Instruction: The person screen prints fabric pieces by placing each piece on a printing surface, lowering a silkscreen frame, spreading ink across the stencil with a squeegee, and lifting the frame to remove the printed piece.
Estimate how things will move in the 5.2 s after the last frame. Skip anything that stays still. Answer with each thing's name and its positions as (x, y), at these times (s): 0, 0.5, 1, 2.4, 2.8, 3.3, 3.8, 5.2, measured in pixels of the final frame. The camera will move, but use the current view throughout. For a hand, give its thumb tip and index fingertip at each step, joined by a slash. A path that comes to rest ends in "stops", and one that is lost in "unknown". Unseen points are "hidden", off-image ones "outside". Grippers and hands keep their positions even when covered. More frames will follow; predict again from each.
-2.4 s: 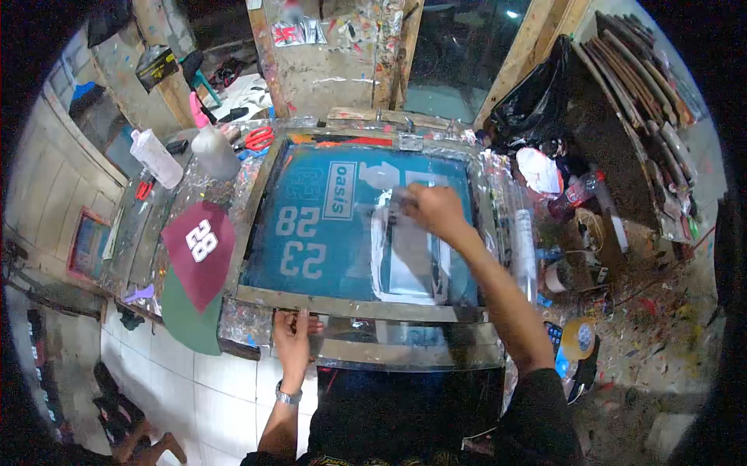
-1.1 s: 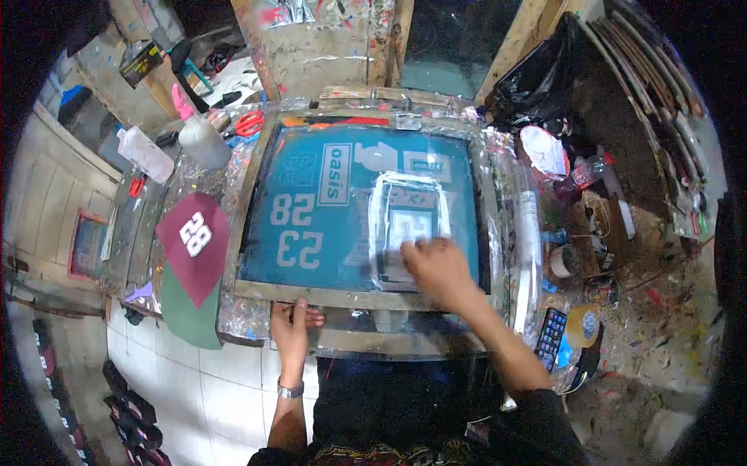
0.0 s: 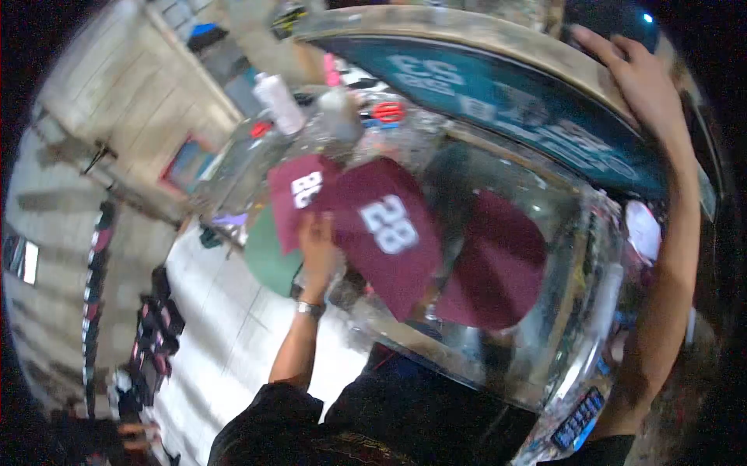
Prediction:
teal silkscreen frame: (502, 103) (527, 112) (561, 127) (465, 225) (467, 224) (471, 228) (489, 227) (504, 68)
small squeegee: hidden hidden hidden (507, 247) (505, 267) (514, 225) (502, 297) hidden
maroon fabric piece: (383, 233) (237, 176) stops
maroon fabric piece: (496, 266) (496, 266) (496, 266) hidden hidden hidden hidden (416, 275)

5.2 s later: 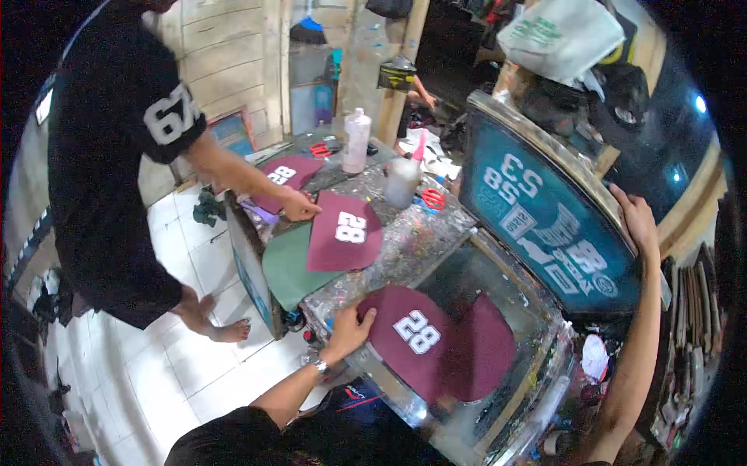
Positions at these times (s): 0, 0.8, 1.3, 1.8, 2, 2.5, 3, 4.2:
teal silkscreen frame: (549, 216) (548, 217) (563, 255) (562, 249) (563, 263) (476, 319) (466, 314) (469, 316)
small squeegee: hidden hidden hidden hidden hidden (489, 360) (501, 326) (476, 364)
maroon fabric piece: (409, 338) (315, 243) (312, 236) stops
left hand: (373, 308)/(364, 299) (266, 253)/(265, 251) (440, 384)/(456, 360) (434, 379)/(448, 360) (442, 376)/(464, 353) (401, 334)/(392, 336) stops
right hand: (615, 183)/(621, 204) (623, 185)/(619, 188) (618, 204)/(608, 198) (616, 210)/(616, 218) (605, 229)/(608, 251) (482, 367)/(496, 362) (496, 331)/(508, 328) (479, 366)/(486, 359)

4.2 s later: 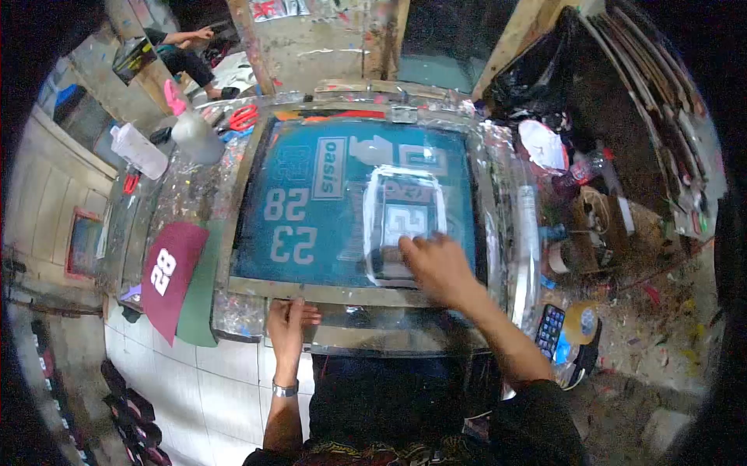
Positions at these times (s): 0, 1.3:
teal silkscreen frame: (356, 206) (344, 64)
left hand: (297, 295)/(298, 300) (102, 270)/(107, 267)
right hand: (408, 255)/(409, 243) outside

